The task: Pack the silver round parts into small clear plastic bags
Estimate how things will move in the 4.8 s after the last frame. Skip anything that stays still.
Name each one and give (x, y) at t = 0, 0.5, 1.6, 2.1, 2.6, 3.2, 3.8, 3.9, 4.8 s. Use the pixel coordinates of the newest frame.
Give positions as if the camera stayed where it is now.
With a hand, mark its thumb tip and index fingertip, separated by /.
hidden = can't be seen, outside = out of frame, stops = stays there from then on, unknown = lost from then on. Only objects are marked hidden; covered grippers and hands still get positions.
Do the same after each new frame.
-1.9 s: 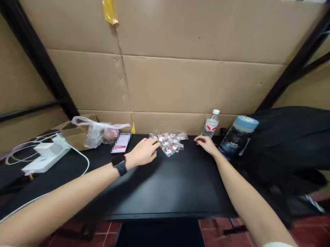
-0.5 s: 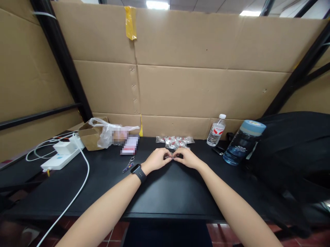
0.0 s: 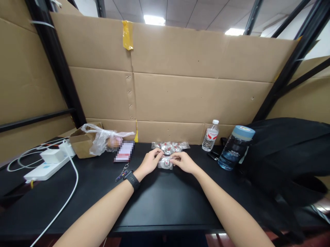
small clear plastic bag: (166, 163) (166, 156) (175, 150) (145, 142) (140, 144) (140, 144) (140, 144) (140, 144) hidden
small clear plastic bag: (176, 148) (176, 148) (176, 148) (176, 148) (178, 151) (179, 170) (178, 153) (177, 155) (142, 145)
silver round part with red center: (167, 163) (166, 158) (168, 173) stops
left hand: (163, 153)/(165, 155) (162, 150)/(161, 153) (166, 158)/(167, 145) (144, 151)/(149, 141) (153, 155)/(158, 149) (172, 162)/(174, 163) (166, 163)/(171, 151) (166, 163)/(171, 149) (147, 150)/(145, 147)
right hand: (169, 160)/(169, 161) (169, 167)/(168, 158) (184, 145)/(183, 144) (177, 156)/(174, 151) (179, 154)/(178, 154) (178, 155)/(174, 161) (186, 144)/(183, 144) (184, 145)/(184, 141) (177, 156)/(172, 151)

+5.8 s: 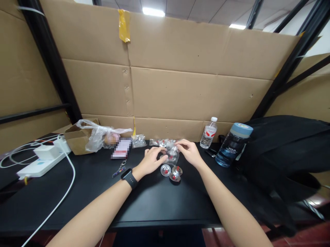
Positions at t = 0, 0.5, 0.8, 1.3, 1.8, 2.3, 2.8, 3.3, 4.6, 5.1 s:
small clear plastic bag: (172, 154) (171, 149) (145, 136) (139, 139) (139, 141) (139, 141) (139, 141) (139, 141) hidden hidden
small clear plastic bag: hidden hidden (175, 146) (176, 145) (169, 150) (170, 153) (172, 156) (173, 156) (140, 139) (139, 139)
small clear plastic bag: hidden hidden (164, 143) (164, 143) (164, 143) (164, 143) (164, 143) (164, 143) (164, 143) (167, 149)
left hand: (167, 156)/(168, 151) (164, 156)/(170, 153) (145, 143)/(149, 140) (146, 148)/(146, 144) (167, 155)/(167, 149) (167, 159)/(167, 154) (169, 156)/(169, 154) (167, 161)/(168, 153) (143, 149)/(143, 144) (143, 150)/(143, 146)
right hand: (177, 145)/(174, 146) (176, 144)/(177, 141) (177, 148)/(173, 145) (179, 148)/(176, 146) (171, 155)/(171, 148) (172, 152)/(174, 151) (173, 156)/(174, 152) (175, 147)/(175, 150) (168, 149)/(161, 143) (170, 141)/(167, 142)

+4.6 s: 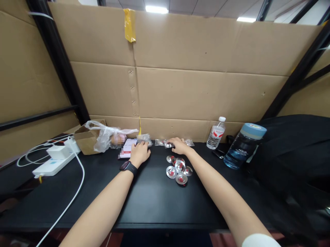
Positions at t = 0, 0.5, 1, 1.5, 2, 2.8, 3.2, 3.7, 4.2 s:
small clear plastic bag: (169, 144) (173, 150) (182, 154) (183, 150) (179, 150) (174, 151) (148, 135) (146, 139) (145, 139)
left hand: (149, 149)/(149, 145) (149, 150)/(149, 146) (150, 150)/(149, 146) (151, 151)/(153, 142) (174, 159)/(179, 157) (170, 158)/(174, 158) (149, 142)/(151, 141) (150, 149)/(148, 147) (152, 148)/(151, 143)
right hand: (174, 149)/(167, 143) (176, 142)/(173, 143) (186, 145)/(183, 145) (189, 142)/(188, 137) (182, 144)/(182, 141) (179, 148)/(179, 140) (182, 146)/(182, 140) (172, 148)/(169, 144) (161, 147)/(159, 143)

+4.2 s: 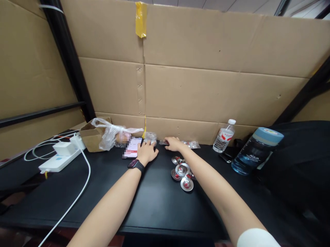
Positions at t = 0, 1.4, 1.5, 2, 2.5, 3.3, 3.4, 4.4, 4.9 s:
small clear plastic bag: (164, 142) (188, 160) (187, 161) (189, 161) (187, 154) (185, 156) (178, 151) (151, 139) (152, 139)
left hand: (157, 149)/(156, 143) (180, 158)/(180, 153) (183, 166)/(183, 155) (181, 167)/(183, 156) (180, 162)/(186, 157) (180, 161)/(183, 161) (174, 155)/(177, 154) (155, 148)/(154, 146) (151, 142)/(152, 141)
right hand: (166, 148)/(164, 143) (187, 162)/(188, 157) (188, 161)/(189, 157) (190, 151)/(192, 154) (190, 146)/(191, 148) (187, 153)/(186, 151) (187, 152)/(185, 150) (188, 153)/(187, 153) (191, 152)/(190, 151)

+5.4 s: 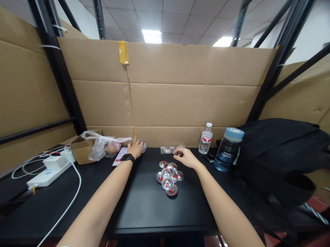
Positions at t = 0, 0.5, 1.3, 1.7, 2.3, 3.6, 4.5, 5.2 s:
small clear plastic bag: (167, 150) (167, 150) (164, 150) (164, 148) (169, 159) (168, 146) (168, 151) (165, 151)
left hand: (139, 150)/(144, 144) (139, 150)/(142, 144) (145, 151)/(144, 151) (159, 149)/(158, 146) (163, 167)/(167, 155) (164, 159)/(171, 154) (165, 161)/(169, 162) (166, 162)/(168, 164)
right hand: (174, 156)/(174, 156) (174, 158)/(174, 157) (167, 153)/(166, 150) (170, 145)/(167, 147) (174, 151)/(173, 151) (176, 144)/(177, 145) (174, 155)/(175, 147) (170, 161)/(170, 148)

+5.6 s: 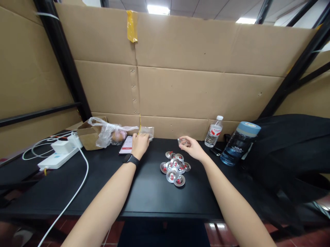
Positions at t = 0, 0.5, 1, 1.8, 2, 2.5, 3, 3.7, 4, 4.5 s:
small clear plastic bag: (184, 142) (184, 142) (183, 142) (176, 146) (178, 147) (178, 143) (175, 144) (178, 143) (177, 146) (171, 140)
left hand: (149, 138)/(150, 139) (149, 144)/(149, 141) (148, 144)/(149, 139) (174, 150)/(175, 144) (174, 149)/(176, 147) (171, 144)/(172, 146) (169, 144)/(170, 141) (177, 163)/(178, 148) (172, 151)/(175, 152) (165, 145)/(168, 146)
right hand: (180, 146)/(179, 140) (184, 147)/(182, 142) (186, 147)/(183, 140) (180, 140)/(177, 143) (181, 139)/(178, 142) (182, 138)/(179, 136) (181, 140)/(179, 138) (182, 139)/(184, 137) (182, 146)/(178, 144) (183, 145)/(180, 137)

